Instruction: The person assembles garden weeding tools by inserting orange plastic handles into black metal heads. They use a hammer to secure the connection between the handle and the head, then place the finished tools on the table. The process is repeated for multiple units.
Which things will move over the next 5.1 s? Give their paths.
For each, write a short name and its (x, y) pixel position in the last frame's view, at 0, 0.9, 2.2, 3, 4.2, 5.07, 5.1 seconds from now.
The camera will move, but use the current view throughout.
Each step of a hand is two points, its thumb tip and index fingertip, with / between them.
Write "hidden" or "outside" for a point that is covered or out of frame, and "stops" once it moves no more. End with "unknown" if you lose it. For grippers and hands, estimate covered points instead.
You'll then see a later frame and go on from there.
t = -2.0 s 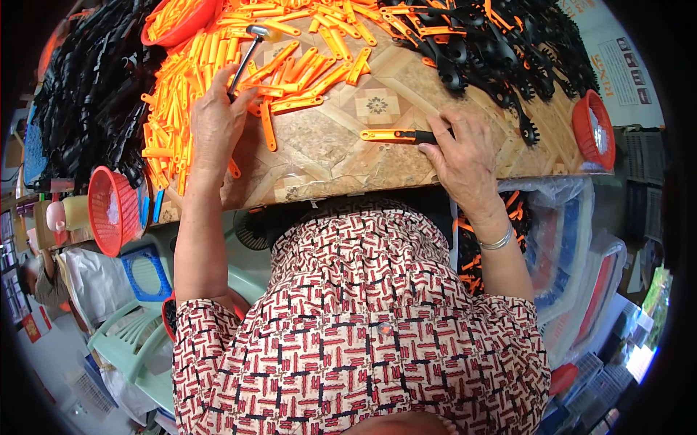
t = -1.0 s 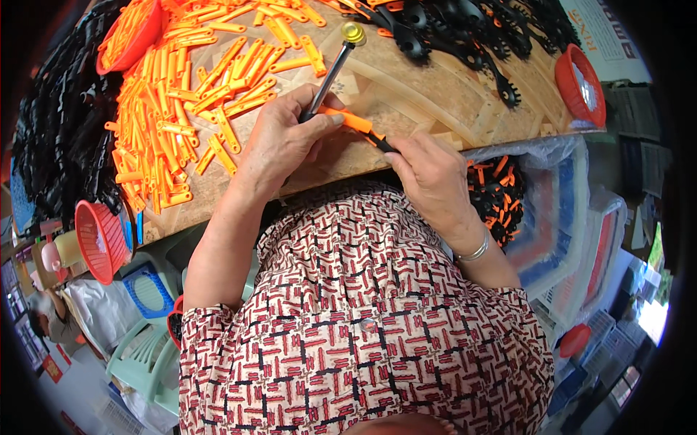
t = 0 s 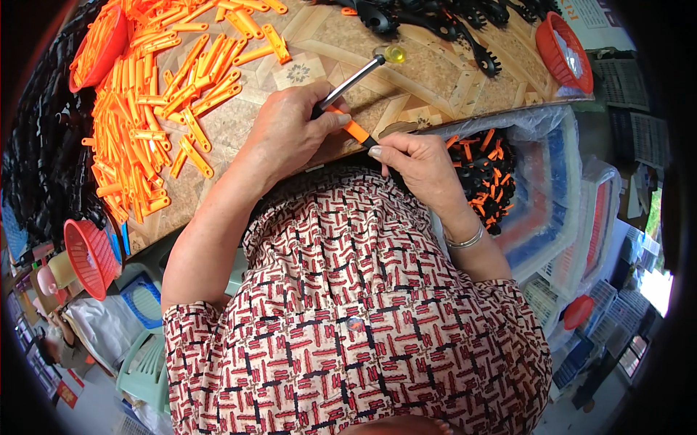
small steel-shafted mallet: (348, 84) (330, 102) (228, 86) (286, 23) (229, 46) (194, 134) (194, 132)
black utensil with orange handle: hidden hidden outside (381, 32) (352, 137) stops
orange plastic handle cover: (351, 126) (359, 112) hidden hidden hidden hidden hidden
left hand: (341, 117)/(333, 112) (296, 155)/(302, 105) (242, 127)/(220, 95) (265, 52)/(267, 36) (240, 83)/(237, 64) (205, 155)/(191, 156) (207, 154)/(191, 155)
right hand: (373, 150)/(376, 158) (373, 133)/(371, 157) (390, 26)/(402, 19) (410, 57)/(398, 63) (367, 159)/(361, 163) stops

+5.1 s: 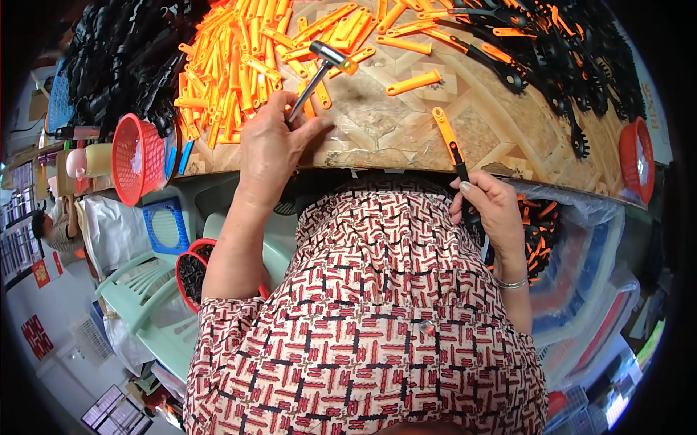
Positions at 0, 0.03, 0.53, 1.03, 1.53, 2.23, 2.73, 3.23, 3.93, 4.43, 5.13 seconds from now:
small steel-shafted mallet: (309, 89) (310, 88) (300, 55) (305, 33) (445, 116) (471, 134) (479, 139) (472, 97) (458, 135) (454, 113) (308, 28)
black utensil with orange handle: (458, 163) (458, 162) (458, 163) (458, 163) (457, 166) (457, 174) (463, 174) (473, 176) (474, 170) (474, 173) hidden
orange plastic handle cover: hidden hidden hidden (318, 50) (433, 141) (445, 154) (453, 153) (467, 149) (470, 144) (469, 144) hidden
left hand: (312, 115)/(295, 109) (315, 114)/(297, 108) (316, 82)/(313, 70) (301, 58)/(293, 47) (415, 139)/(423, 126) (443, 143)/(447, 130) (450, 138)/(452, 126) (443, 126)/(444, 107) (393, 145)/(443, 128) (407, 146)/(446, 121) (324, 58)/(320, 42)
right hand: (461, 183)/(451, 186) (461, 183)/(451, 186) (459, 183)/(448, 184) (461, 183)/(450, 187) (459, 185)/(446, 186) (454, 188)/(443, 188) (460, 185)/(447, 190) (468, 175)/(459, 196) (469, 171)/(458, 187) (469, 175)/(457, 187) (491, 67)/(498, 63)

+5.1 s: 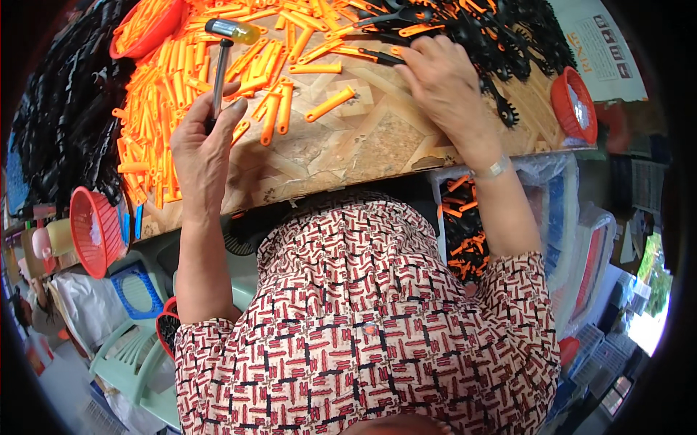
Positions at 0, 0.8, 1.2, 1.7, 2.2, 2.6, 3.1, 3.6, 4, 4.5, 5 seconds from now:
small steel-shafted mallet: (221, 76) (268, 28) (352, 55) (413, 101) (398, 91) (372, 132) (358, 127) (321, 110) (295, 88) (316, 39) (307, 63)
black utensil with orange handle: (383, 58) (433, 131) (417, 170) (410, 173) (409, 172) (410, 168) (410, 167) (485, 190) hidden hidden hidden
black utensil with orange handle: (444, 68) (444, 68) (444, 68) (444, 68) (444, 68) (444, 68) (444, 68) (444, 68) (442, 64) (441, 131) (420, 168)
orange plastic handle cover: hidden hidden (356, 100) (403, 152) (398, 144) (399, 144) (398, 142) (466, 174) hidden hidden hidden
orange plastic handle cover: (330, 104) (330, 104) (330, 104) (330, 104) (330, 104) (330, 104) (330, 104) (330, 104) (330, 104) (312, 110) (302, 128)
left hand: (240, 102)/(235, 87) (252, 43)/(243, 42) (374, 108)/(369, 89) (412, 143)/(399, 132) (386, 119)/(384, 103) (339, 154)/(352, 125) (327, 163)/(350, 132) (307, 148)/(310, 116) (282, 108)/(277, 94) (311, 69)/(302, 55) (287, 81)/(278, 77)
right hand: (401, 68)/(407, 61) (435, 140)/(443, 141) (412, 178)/(414, 187) (402, 177)/(403, 186) (408, 167)/(407, 184) (409, 161)/(409, 182) (410, 163)/(408, 178) (486, 191)/(484, 194) (451, 71)/(451, 70) (441, 145)/(448, 148) (420, 179)/(421, 181)

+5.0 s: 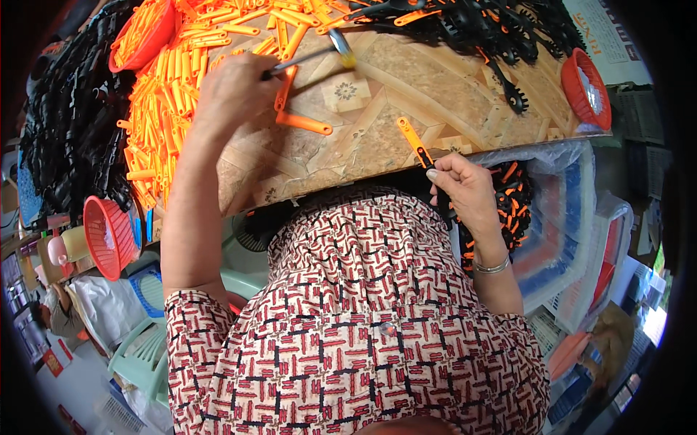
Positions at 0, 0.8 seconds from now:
small steel-shafted mallet: (303, 59) (269, 5)
left hand: (284, 80)/(275, 76) (274, 24)/(267, 18)

